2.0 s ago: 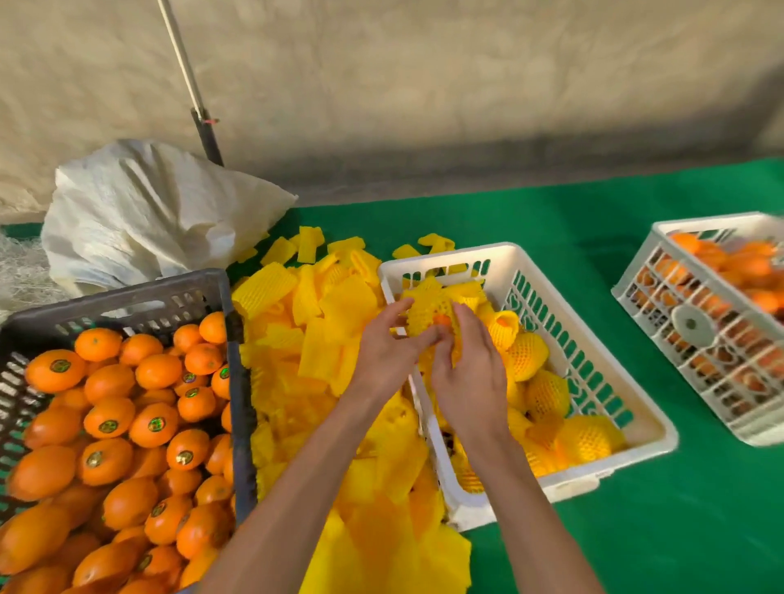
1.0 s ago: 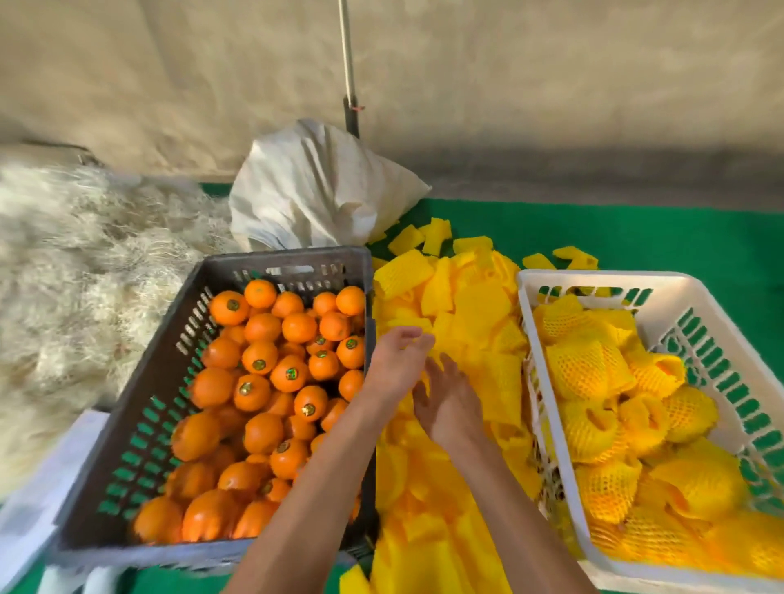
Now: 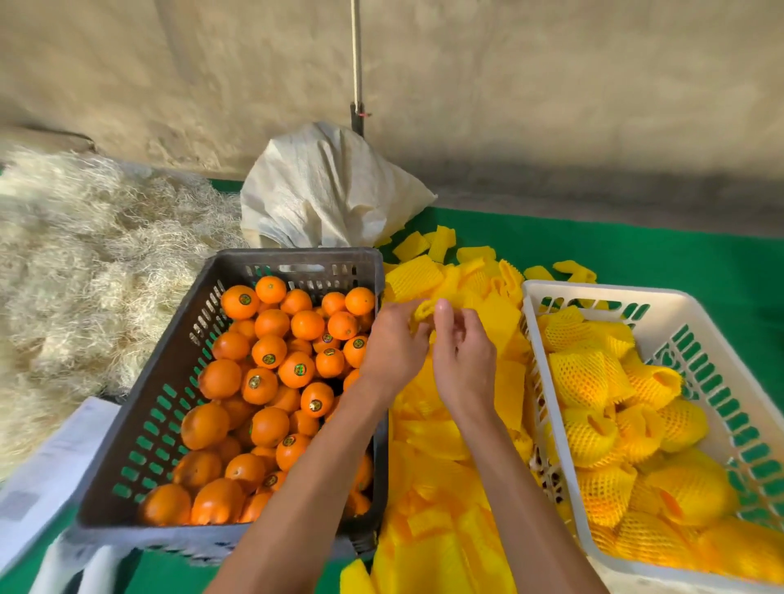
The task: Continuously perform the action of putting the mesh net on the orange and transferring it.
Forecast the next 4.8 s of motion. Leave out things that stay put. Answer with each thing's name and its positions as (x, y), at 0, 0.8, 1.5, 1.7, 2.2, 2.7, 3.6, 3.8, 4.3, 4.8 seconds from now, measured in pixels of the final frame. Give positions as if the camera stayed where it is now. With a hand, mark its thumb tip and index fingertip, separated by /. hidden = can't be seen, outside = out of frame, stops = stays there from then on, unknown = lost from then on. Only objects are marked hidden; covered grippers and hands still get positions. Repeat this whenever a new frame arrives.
yellow foam net: (429, 307) (318, 377) (305, 370) (334, 339) (314, 391) (310, 362) (308, 341) (312, 352) (395, 330) (600, 374)
orange: hidden (307, 474) (320, 458) (311, 411) (293, 357) (287, 371) (298, 363) (301, 368) (392, 323) (608, 363)
left hand: (426, 318)/(433, 324) (316, 438)/(316, 412) (326, 471)/(319, 435) (317, 422)/(306, 387) (263, 347)/(312, 356) (274, 354)/(285, 373) (299, 377)/(283, 339) (302, 378)/(293, 343) (349, 315)/(376, 324) (595, 337)/(631, 354)
right hand: (443, 304)/(436, 316) (313, 363)/(319, 366) (308, 358)/(312, 355) (335, 335)/(340, 332) (296, 373)/(295, 383) (302, 351)/(302, 345) (317, 332)/(315, 338) (306, 347)/(305, 344) (418, 319)/(414, 301) (677, 376)/(672, 357)

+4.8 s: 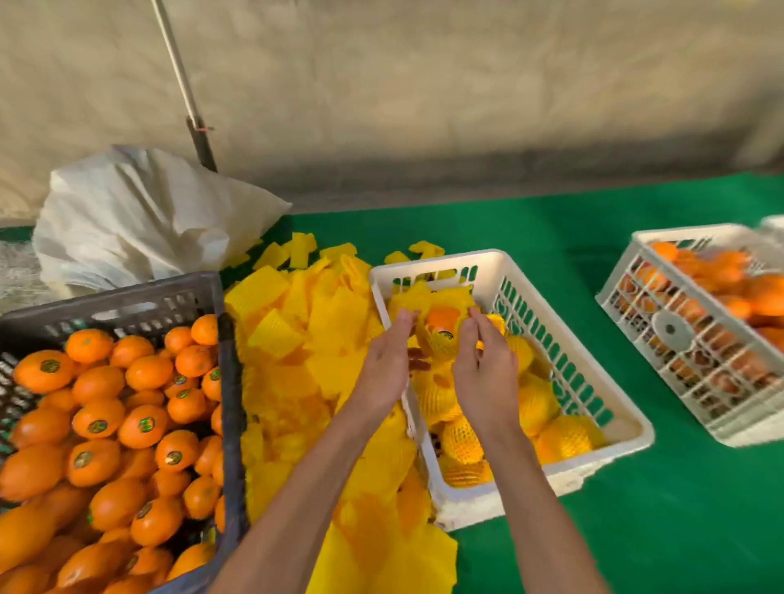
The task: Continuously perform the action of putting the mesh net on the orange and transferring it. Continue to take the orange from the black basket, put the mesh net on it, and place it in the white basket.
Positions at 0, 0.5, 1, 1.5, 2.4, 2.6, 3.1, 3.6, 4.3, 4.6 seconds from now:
yellow foam net: (441, 336) (531, 376) stops
orange: (442, 325) (531, 376) stops
yellow foam net: hidden hidden hidden (305, 363) (122, 427) (124, 435) (136, 435) (170, 410) (182, 430) (132, 418)
orange: hidden hidden hidden hidden (60, 576) (74, 575) (70, 575) (49, 463) (115, 447) (104, 456)
left hand: (405, 307)/(438, 313) (384, 320)/(409, 328) (175, 364)/(218, 360) (161, 376)/(190, 370) (48, 522)/(87, 494) outside/(79, 561) outside/(54, 584) outside/(83, 422) (74, 423)/(106, 427) (93, 424)/(57, 447)
right hand: (470, 321)/(471, 306) (428, 341)/(438, 322) (273, 403)/(283, 378) (271, 368)/(282, 363) (82, 440)/(99, 439) (85, 445)/(103, 442) (101, 446)/(118, 444) (119, 437)/(118, 415) (138, 414)/(137, 408) (103, 414)/(111, 405)

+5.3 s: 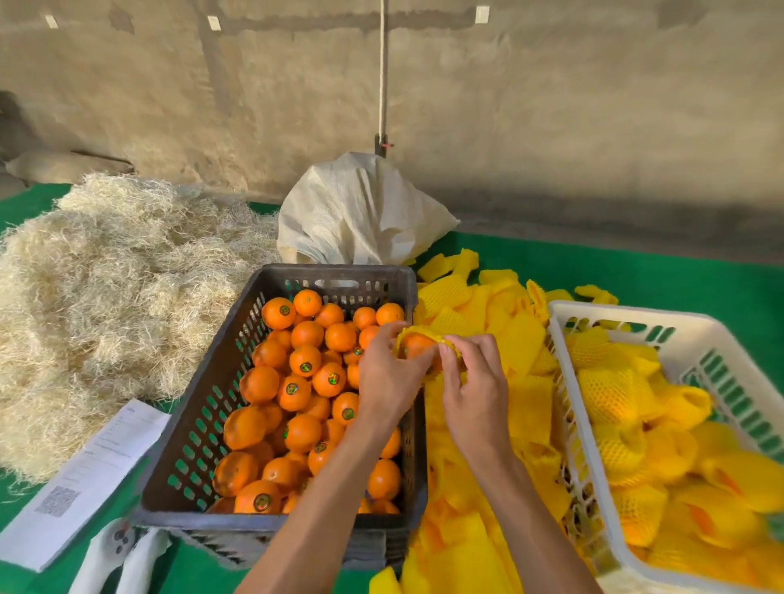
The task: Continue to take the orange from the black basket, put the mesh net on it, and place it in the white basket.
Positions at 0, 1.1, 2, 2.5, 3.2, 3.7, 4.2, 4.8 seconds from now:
yellow foam net: (423, 339) (703, 526) stops
orange: (419, 349) (704, 527) stops
yellow foam net: hidden hidden (439, 358) (319, 373) (330, 387) (357, 380) (379, 394) (401, 360)
orange: hidden hidden hidden hidden (274, 415) (321, 363) (358, 369) (381, 366)
left hand: (436, 342)/(408, 322) (548, 358)/(543, 351) (366, 355)/(365, 354) (280, 389)/(296, 388) (271, 424)/(250, 410) (288, 347)/(338, 371) (336, 348)/(353, 361) (376, 355)/(381, 359)
right hand: (447, 350)/(448, 339) (580, 386)/(574, 367) (441, 379)/(448, 367) (284, 385)/(290, 386) (291, 391)/(318, 393) (322, 381)/(341, 388) (370, 372)/(369, 370) (403, 356)/(401, 354)

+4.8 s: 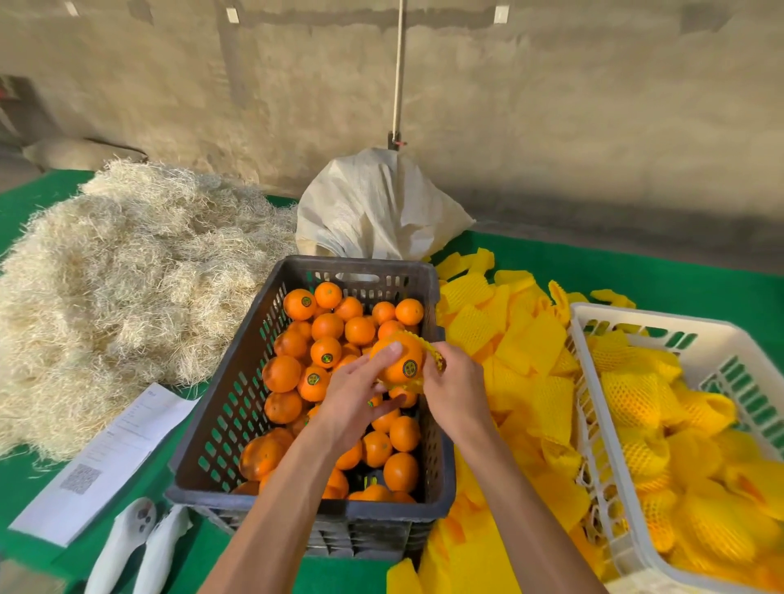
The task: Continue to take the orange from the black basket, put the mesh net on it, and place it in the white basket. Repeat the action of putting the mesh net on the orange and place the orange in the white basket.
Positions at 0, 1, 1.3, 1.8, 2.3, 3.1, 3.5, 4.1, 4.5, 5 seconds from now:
yellow foam net: (419, 355) (525, 359) (618, 365) (716, 465) stops
orange: (399, 360) (524, 350) (619, 374) (716, 465) stops
yellow foam net: hidden hidden hidden hidden (548, 425) (433, 357) (427, 353) (458, 347) (470, 336) (508, 334)
orange: hidden (378, 400) (378, 400) (378, 400) (378, 400) (375, 396) (374, 395) (446, 341) (454, 353) (497, 341)
left hand: (405, 347)/(408, 351) (565, 344)/(522, 331) (682, 382)/(670, 372) (566, 344)/(569, 352) (521, 378)/(519, 387) (379, 395)/(374, 376) (373, 408)/(372, 377) (445, 320)/(453, 325) (480, 353)/(462, 351) (523, 348)/(487, 329)
right hand: (428, 349)/(425, 348) (595, 347)/(588, 342) (717, 384)/(708, 384) (575, 397)/(567, 390) (532, 439)/(534, 415) (442, 353)/(439, 340) (433, 344)/(433, 329) (451, 346)/(455, 330) (496, 324)/(493, 315) (537, 350)/(531, 338)

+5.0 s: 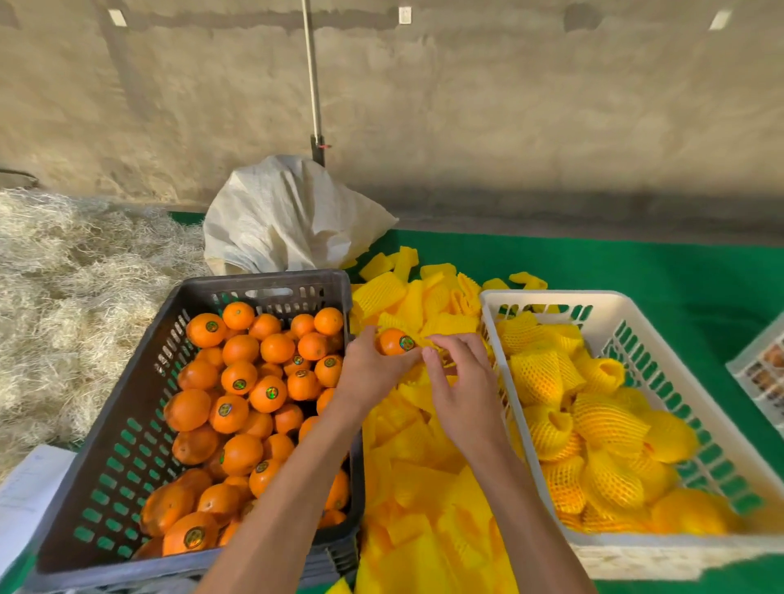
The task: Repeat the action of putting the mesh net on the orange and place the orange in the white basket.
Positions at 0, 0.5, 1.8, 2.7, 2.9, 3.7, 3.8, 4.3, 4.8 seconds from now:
yellow foam net: (407, 336) (567, 360) hidden hidden hidden hidden hidden hidden hidden
orange: (396, 344) (570, 361) hidden hidden hidden hidden hidden hidden hidden
yellow foam net: hidden hidden (418, 364) (297, 366) (289, 362) (300, 374) (307, 372) (331, 343) (407, 337)
orange: (268, 393) (268, 393) (268, 393) (268, 393) (265, 391) (299, 339) (305, 340) (328, 353) (395, 342)
left hand: (423, 347)/(392, 332) (537, 371)/(540, 353) (407, 369)/(415, 349) (252, 364)/(257, 370) (245, 381)/(229, 360) (286, 320)/(317, 336) (292, 324)/(319, 337) (353, 359)/(335, 353) (424, 355)/(375, 312)
right hand: (429, 349)/(426, 337) (570, 360)/(573, 347) (421, 364)/(427, 352) (318, 350)/(318, 358) (307, 348)/(310, 359) (313, 349)/(319, 338) (317, 352)/(320, 339) (354, 346)/(350, 334) (428, 346)/(425, 334)

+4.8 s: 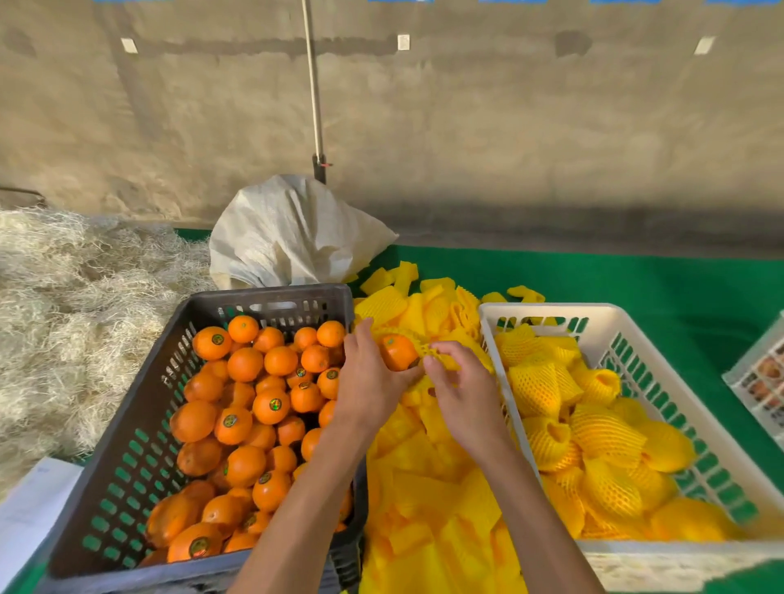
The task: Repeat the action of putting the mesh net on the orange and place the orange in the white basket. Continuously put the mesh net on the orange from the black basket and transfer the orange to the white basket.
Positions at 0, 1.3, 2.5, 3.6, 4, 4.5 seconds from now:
yellow foam net: (408, 347) (578, 344) stops
orange: (397, 352) (578, 344) stops
yellow foam net: hidden hidden (300, 338) (325, 342) (343, 378) (340, 363)
orange: hidden hidden hidden (287, 352) (322, 358) (329, 374)
left hand: (424, 365)/(377, 324) (399, 328)/(399, 321) (276, 342)/(285, 354) (283, 341)/(294, 347) (313, 348)/(326, 350) (354, 361)/(298, 353)
right hand: (428, 355)/(425, 345) (420, 358)/(421, 338) (319, 342)/(328, 325) (326, 352)/(335, 328) (337, 366)/(338, 355) (356, 352)/(361, 353)

